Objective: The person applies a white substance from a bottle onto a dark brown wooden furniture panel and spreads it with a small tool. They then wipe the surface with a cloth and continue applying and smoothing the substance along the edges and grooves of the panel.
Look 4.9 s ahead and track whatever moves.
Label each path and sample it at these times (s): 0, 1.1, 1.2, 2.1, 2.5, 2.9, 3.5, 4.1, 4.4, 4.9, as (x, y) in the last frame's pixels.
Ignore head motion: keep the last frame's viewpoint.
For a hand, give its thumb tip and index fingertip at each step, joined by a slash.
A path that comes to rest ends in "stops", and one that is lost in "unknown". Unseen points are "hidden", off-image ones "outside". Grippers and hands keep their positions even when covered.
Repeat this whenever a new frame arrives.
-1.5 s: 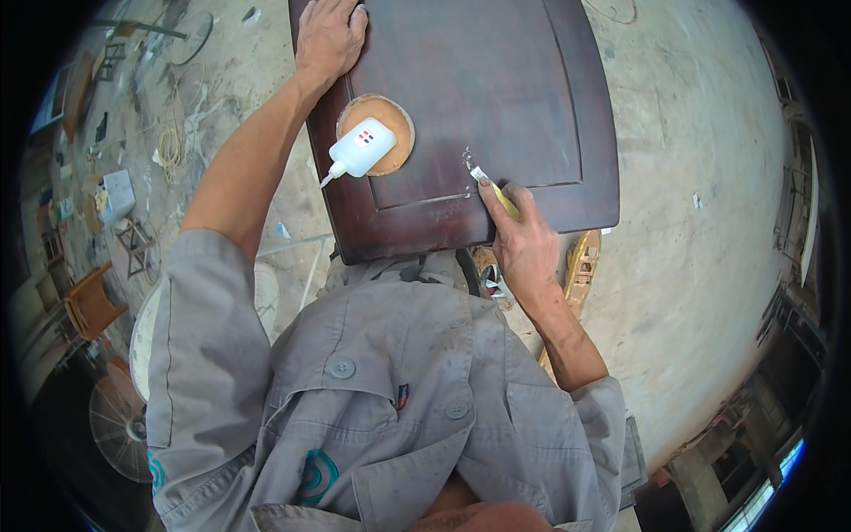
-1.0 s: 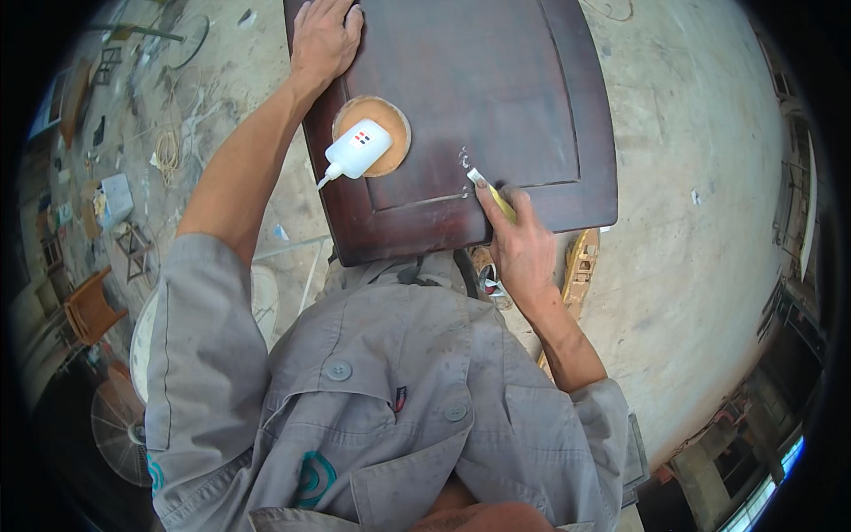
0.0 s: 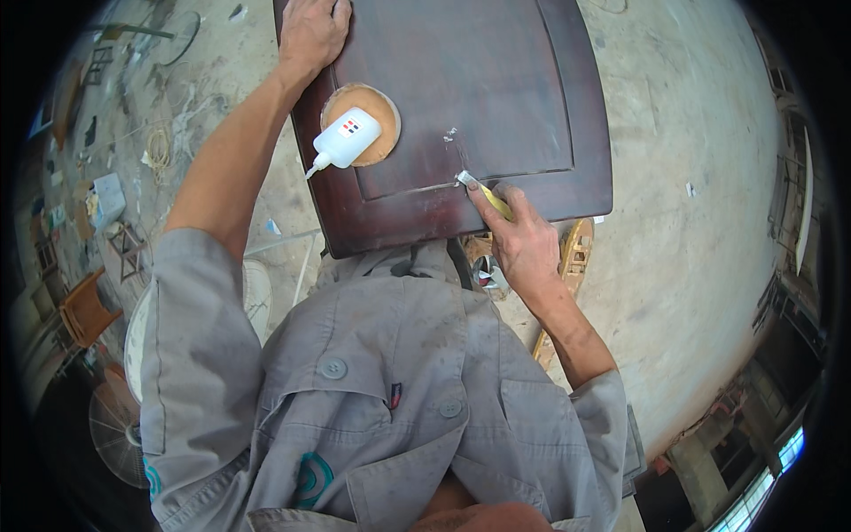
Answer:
right hand: (503, 227)/(479, 188) (503, 227)/(479, 188) (505, 226)/(481, 188) (495, 220)/(480, 183) (471, 224)/(477, 196) (464, 223)/(471, 188) stops

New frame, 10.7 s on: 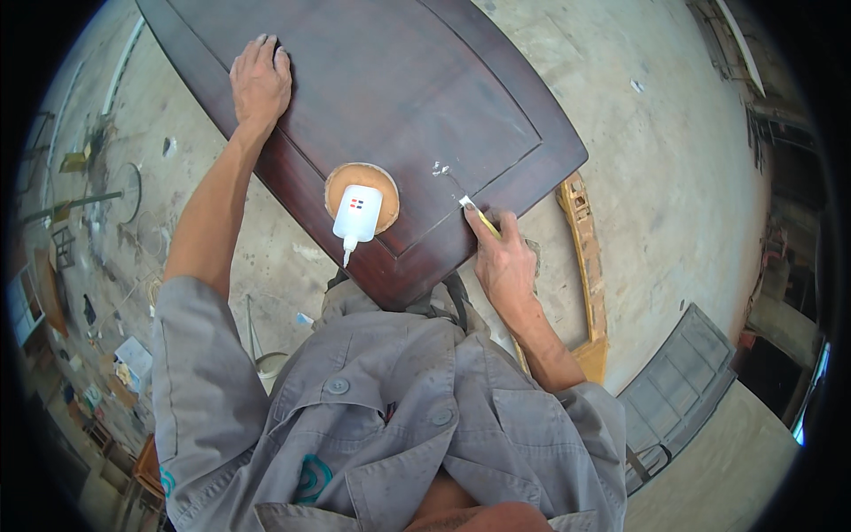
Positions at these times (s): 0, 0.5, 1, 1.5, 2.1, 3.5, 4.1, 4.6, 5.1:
yellow-handled metal scraper: (483, 219) (481, 221) (496, 224) (463, 241) (503, 183) (492, 187) (494, 187) (483, 187) (476, 183)
left hand: (280, 50)/(271, 35) (277, 50)/(268, 35) (275, 53)/(267, 38) (278, 114)/(266, 91) (276, 125)/(265, 103) stops
right hand: (488, 241)/(473, 209) (482, 240)/(470, 208) (502, 226)/(491, 184) (476, 237)/(444, 202) (522, 195)/(484, 185) (516, 196)/(474, 192) (517, 203)/(476, 190) (507, 202)/(468, 187) (501, 200)/(464, 184)

